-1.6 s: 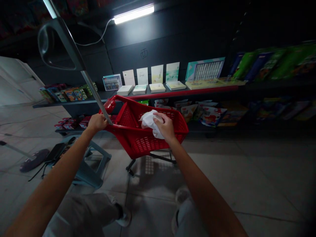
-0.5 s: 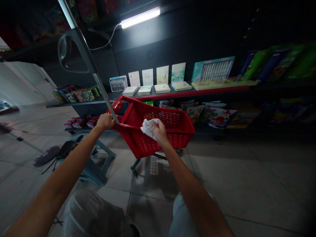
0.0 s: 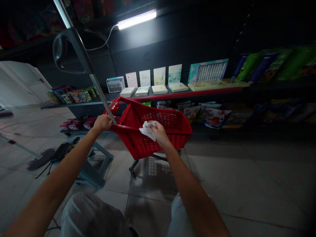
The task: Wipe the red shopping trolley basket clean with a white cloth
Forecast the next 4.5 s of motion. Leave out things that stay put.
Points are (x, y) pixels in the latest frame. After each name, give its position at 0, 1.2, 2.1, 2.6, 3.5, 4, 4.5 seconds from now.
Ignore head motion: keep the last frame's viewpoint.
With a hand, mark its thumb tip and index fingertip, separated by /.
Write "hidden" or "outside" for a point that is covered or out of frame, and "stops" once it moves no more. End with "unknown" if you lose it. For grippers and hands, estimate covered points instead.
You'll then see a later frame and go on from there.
white cloth: (148, 130) (148, 127) (153, 136) (158, 133) (152, 129) (149, 130) (145, 131)
left hand: (115, 118)/(113, 121) (106, 118)/(110, 117) (135, 121)/(137, 117) (147, 124)/(147, 126) (137, 128)/(136, 127) (140, 122)/(138, 122) (138, 124)/(137, 126)
right hand: (149, 124)/(149, 122) (156, 117)/(149, 120) (157, 121)/(156, 125) (169, 114)/(163, 117) (167, 131)/(166, 133) (166, 127)/(166, 128) (156, 124)/(153, 118)

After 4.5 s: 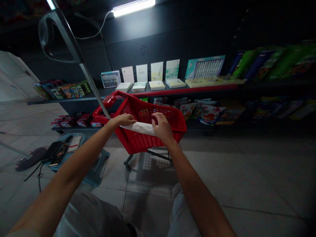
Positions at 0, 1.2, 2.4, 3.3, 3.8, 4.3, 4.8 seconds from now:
red shopping trolley: (143, 126) (135, 126) (137, 126) (139, 127) (143, 127) (145, 126) (145, 126)
white cloth: (142, 128) (154, 132) (162, 121) (151, 132) (155, 122) (147, 122) (144, 120)
left hand: (135, 121)/(134, 123) (120, 115)/(116, 115) (123, 114)/(119, 115) (125, 115)/(122, 115) (128, 115)/(125, 115) (136, 119)/(135, 119) (137, 125)/(134, 122)
right hand: (153, 121)/(151, 115) (156, 132)/(157, 134) (159, 128)/(157, 127) (140, 134)/(139, 123) (155, 117)/(152, 118) (149, 119)/(149, 117) (138, 122)/(139, 123)

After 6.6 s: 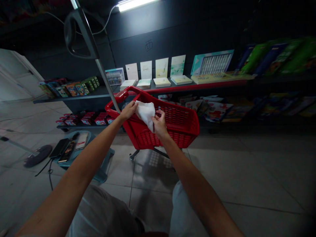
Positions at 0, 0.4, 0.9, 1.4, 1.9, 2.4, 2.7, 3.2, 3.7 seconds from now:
red shopping trolley: (155, 123) (155, 123) (155, 123) (154, 123) (152, 122) (152, 122) (153, 120) (154, 120) (150, 118)
white cloth: (146, 113) (145, 115) (147, 122) (148, 121) (155, 127) (192, 121) (214, 126) (173, 135) (136, 143)
left hand: (140, 104)/(140, 104) (141, 114)/(143, 113) (143, 115)/(143, 114) (138, 115)/(142, 116) (139, 127)/(131, 124) (143, 125)/(135, 121) (148, 123)/(139, 118) (154, 120)/(144, 120) (151, 121)/(141, 121)
right hand: (152, 117)/(156, 111) (150, 119)/(150, 117) (158, 125)/(153, 124) (140, 127)/(140, 117) (160, 132)/(151, 123) (195, 128)/(193, 115) (215, 128)/(222, 120) unknown

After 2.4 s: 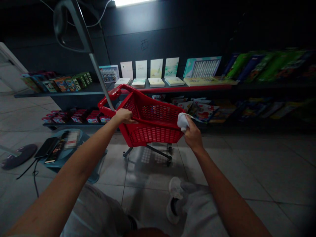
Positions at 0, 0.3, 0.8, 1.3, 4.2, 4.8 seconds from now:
white cloth: (183, 121) (203, 126) (165, 134) (130, 142) (180, 114) (176, 119)
left hand: (137, 124)/(129, 119) (142, 122)/(133, 117) (148, 119)/(138, 119) (145, 120)/(135, 119) (144, 122)/(133, 122) (141, 120)/(130, 123)
right hand: (186, 127)/(185, 115) (204, 128)/(209, 120) unknown

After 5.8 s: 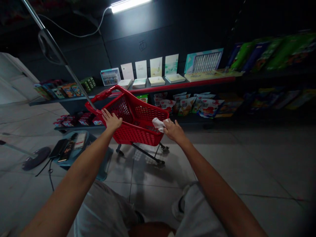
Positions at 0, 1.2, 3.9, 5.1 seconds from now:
red shopping trolley: (132, 122) (134, 123) (144, 121) (143, 128)
white cloth: (159, 124) (156, 131) (153, 142) (162, 131)
left hand: (121, 118)/(112, 113) (123, 124)/(118, 114) (162, 149)/(165, 143) (126, 122)/(119, 113)
right hand: (164, 128)/(162, 122) (158, 131)/(158, 130) (151, 142)/(154, 144) (163, 133)/(159, 130)

